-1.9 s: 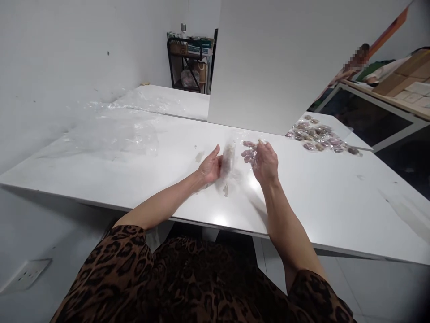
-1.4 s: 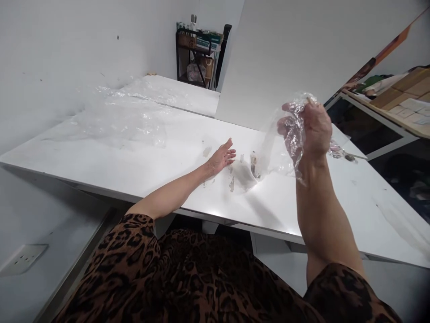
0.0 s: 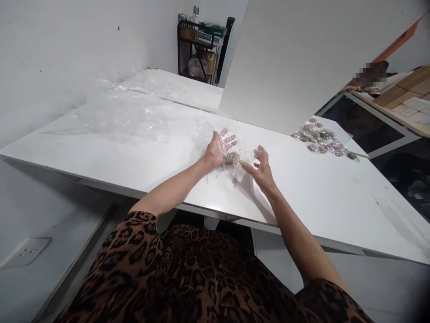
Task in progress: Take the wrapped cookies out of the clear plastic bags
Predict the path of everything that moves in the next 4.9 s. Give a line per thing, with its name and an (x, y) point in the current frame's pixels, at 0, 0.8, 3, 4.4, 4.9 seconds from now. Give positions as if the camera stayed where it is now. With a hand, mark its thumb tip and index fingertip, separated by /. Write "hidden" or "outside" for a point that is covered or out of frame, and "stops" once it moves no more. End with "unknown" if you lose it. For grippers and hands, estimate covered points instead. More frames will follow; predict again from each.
clear plastic bag: (230, 145) (281, 136) hidden (130, 119) hidden
dark brown wrapped cookie: (231, 159) (260, 159) (260, 176) stops
heap of empty clear plastic bags: (128, 108) (128, 108) (128, 108) (128, 99) (167, 82)
left hand: (214, 129)/(228, 127) (241, 137)/(230, 135) (252, 148)/(233, 119) (140, 130)/(115, 115) (176, 106)/(159, 97)
right hand: (246, 159)/(255, 150) (327, 106)/(313, 115) unknown

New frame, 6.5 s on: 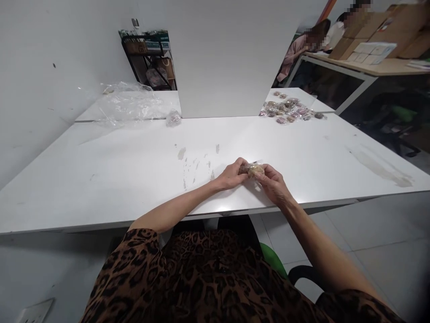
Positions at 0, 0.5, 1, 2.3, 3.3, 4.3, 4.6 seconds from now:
dark brown wrapped cookie: (245, 168) (273, 163) hidden hidden hidden hidden hidden
tan wrapped cookie: (256, 170) (280, 164) hidden hidden hidden hidden hidden
clear plastic bag: (173, 118) (173, 118) (173, 118) (182, 121) (213, 146) (228, 143) (223, 137)
left hand: (250, 176)/(247, 169) (250, 179)/(250, 173) (247, 179)/(249, 174) (177, 117)/(178, 119) (206, 138)/(206, 141) (206, 150)/(205, 145) (199, 150)/(199, 146)
right hand: (256, 173)/(257, 169) (276, 158)/(279, 156) (264, 124)/(269, 121) (216, 139)/(219, 140) (221, 134)/(226, 142) (253, 125)/(252, 123) (255, 124)/(246, 127)

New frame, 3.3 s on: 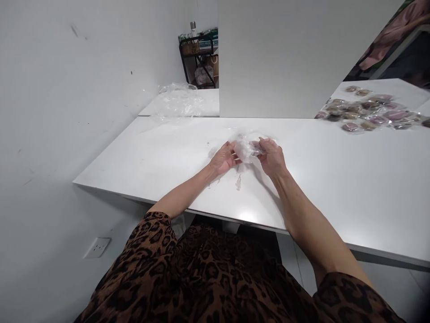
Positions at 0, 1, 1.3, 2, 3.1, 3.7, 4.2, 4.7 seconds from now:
clear plastic bag: (245, 149) (263, 147) (259, 140) (253, 145) (254, 147) (245, 156) (251, 154) (238, 151)
golden wrapped cookie: hidden hidden hidden hidden hidden hidden (231, 157) (235, 170)
pink wrapped cookie: hidden hidden hidden hidden hidden hidden (220, 159) (252, 182)
left hand: (239, 140)/(238, 142) (236, 152)/(237, 147) (230, 150)/(231, 146) (229, 148)/(227, 144) (236, 146)/(233, 147) (230, 139)/(226, 146) (205, 132)/(205, 137) (215, 137)/(202, 131)
right hand: (256, 137)/(262, 146) (301, 129)/(300, 128) (305, 128)/(291, 131) (270, 135)/(271, 143) (282, 131)/(275, 139) (243, 171)/(251, 179) (296, 185)/(300, 194) (264, 156)/(275, 154)

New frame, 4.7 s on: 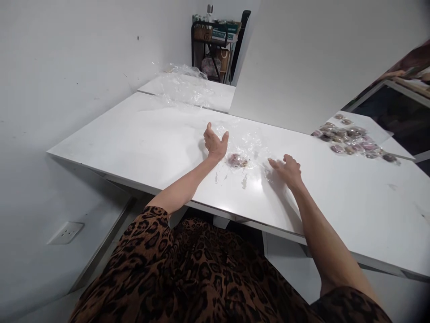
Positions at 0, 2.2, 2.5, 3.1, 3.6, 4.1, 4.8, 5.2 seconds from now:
clear plastic bag: (244, 151) (253, 114) (197, 85) (175, 53) hidden hidden hidden hidden
clear plastic bag: hidden (220, 110) (220, 110) (220, 110) (225, 109) (221, 113) (268, 144) (274, 145)
right hand: (269, 160)/(277, 159) (253, 127)/(254, 127) (260, 144)/(264, 143) (260, 152)/(259, 150) (259, 153)/(257, 153) (258, 151)/(255, 155) (277, 144)/(271, 146) (307, 140)/(284, 146)

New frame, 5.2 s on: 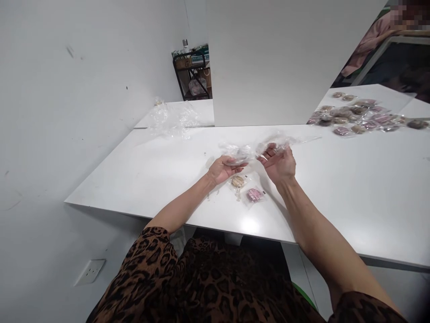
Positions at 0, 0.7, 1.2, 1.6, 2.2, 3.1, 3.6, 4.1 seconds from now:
clear plastic bag: (255, 151) (234, 157) (241, 167) (240, 149) (248, 150) hidden hidden (228, 116)
pink wrapped cookie: hidden (228, 158) (228, 158) (228, 158) (227, 158) (243, 161) (249, 163) (249, 163)
dark round wrapped cookie: hidden (240, 159) (244, 169) (242, 158) (239, 166) (254, 176) (260, 180) (260, 180)
left hand: (236, 160)/(235, 159) (221, 145)/(232, 153) (233, 149)/(240, 156) (238, 153)/(241, 158) (235, 158)/(235, 158) (235, 170)/(233, 157) (237, 168)/(235, 155) (238, 160)/(227, 133)
right hand: (287, 139)/(269, 148) (261, 149)/(262, 145) (244, 158)/(251, 163) (241, 146)/(246, 153) (254, 123)/(260, 133) unknown

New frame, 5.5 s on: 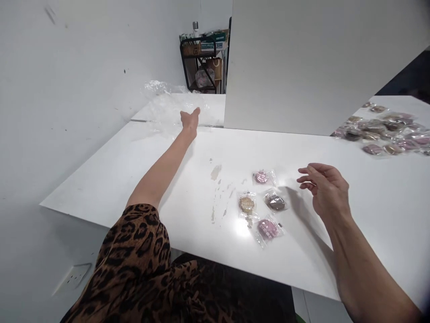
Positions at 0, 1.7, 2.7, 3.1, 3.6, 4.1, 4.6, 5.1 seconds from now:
golden wrapped cookie: (247, 205) (247, 206) (247, 201) (248, 199) (253, 194) (255, 209) (352, 161) hidden
pink wrapped cookie: (267, 229) (267, 229) (267, 229) (265, 227) (285, 207) (271, 209) hidden hidden
left hand: (199, 106)/(185, 107) (257, 214)/(248, 198) (258, 209)/(247, 198) (258, 209)/(247, 196) (259, 190)/(252, 186) (263, 196)/(256, 195) (262, 193)/(258, 188) (258, 191)/(255, 185)

